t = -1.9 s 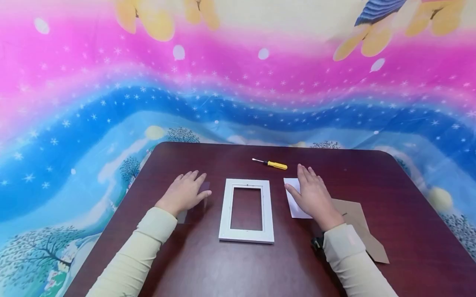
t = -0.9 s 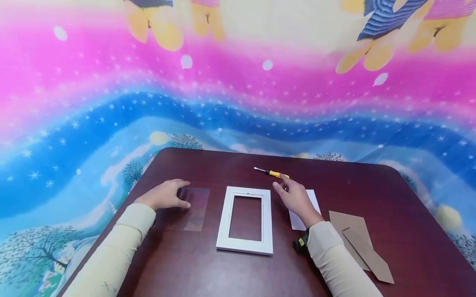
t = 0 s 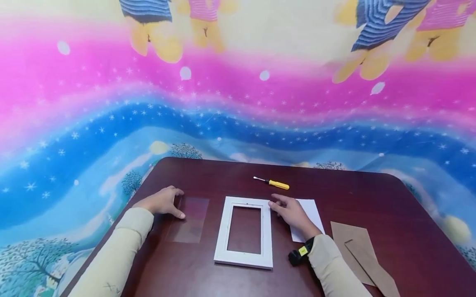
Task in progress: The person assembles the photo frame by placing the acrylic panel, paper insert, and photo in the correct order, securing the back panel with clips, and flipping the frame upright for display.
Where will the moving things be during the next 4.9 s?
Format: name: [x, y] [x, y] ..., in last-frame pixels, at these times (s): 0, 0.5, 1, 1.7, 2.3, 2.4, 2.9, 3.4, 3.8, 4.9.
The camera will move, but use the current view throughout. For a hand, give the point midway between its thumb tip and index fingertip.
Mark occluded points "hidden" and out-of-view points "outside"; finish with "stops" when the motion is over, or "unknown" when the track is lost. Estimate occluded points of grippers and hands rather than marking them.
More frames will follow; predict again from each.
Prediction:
clear acrylic panel: [190, 219] [190, 219] [190, 219] [190, 219] [190, 219] [190, 219] [194, 212] [195, 211] stops
left hand: [187, 205] [187, 207] [188, 208] [190, 208] [196, 204] [201, 204] [205, 205] [206, 200] [205, 202] [200, 188]

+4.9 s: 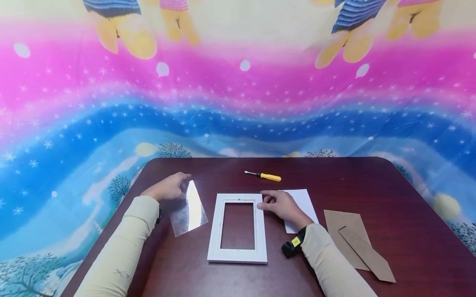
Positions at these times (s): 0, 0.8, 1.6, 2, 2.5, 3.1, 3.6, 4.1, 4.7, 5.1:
clear acrylic panel: [186, 209] [189, 205] [188, 204] [190, 204] [188, 200] [186, 203] [181, 202] [178, 200] [179, 199] [184, 199]
left hand: [189, 187] [185, 184] [182, 185] [180, 186] [177, 183] [174, 185] [169, 183] [168, 180] [170, 179] [175, 179]

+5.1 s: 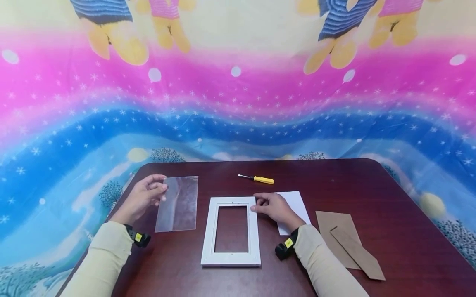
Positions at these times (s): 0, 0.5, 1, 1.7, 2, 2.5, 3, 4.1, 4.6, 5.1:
clear acrylic panel: [177, 203] [185, 206] [190, 210] [202, 214] [206, 216] [212, 218] [217, 220] [229, 222] stops
left hand: [168, 183] [175, 186] [181, 190] [193, 194] [197, 196] [202, 198] [208, 199] [217, 201] [219, 202] [220, 203]

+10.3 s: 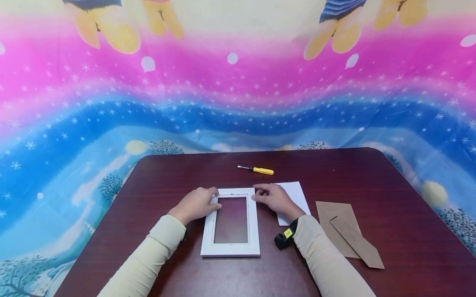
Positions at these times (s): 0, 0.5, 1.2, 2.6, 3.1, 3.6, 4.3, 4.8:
left hand: [222, 202] [223, 202] [225, 208] [225, 208] [225, 208] [223, 198] [217, 187] [218, 192]

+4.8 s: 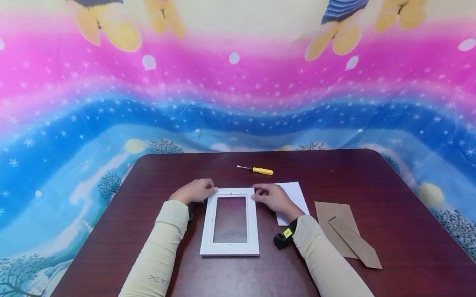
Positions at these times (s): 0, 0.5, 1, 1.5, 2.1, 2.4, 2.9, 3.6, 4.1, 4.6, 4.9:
right hand: [254, 192] [254, 192] [254, 191] [258, 187] [272, 183] [284, 177] [297, 176] [300, 186] [300, 189] stops

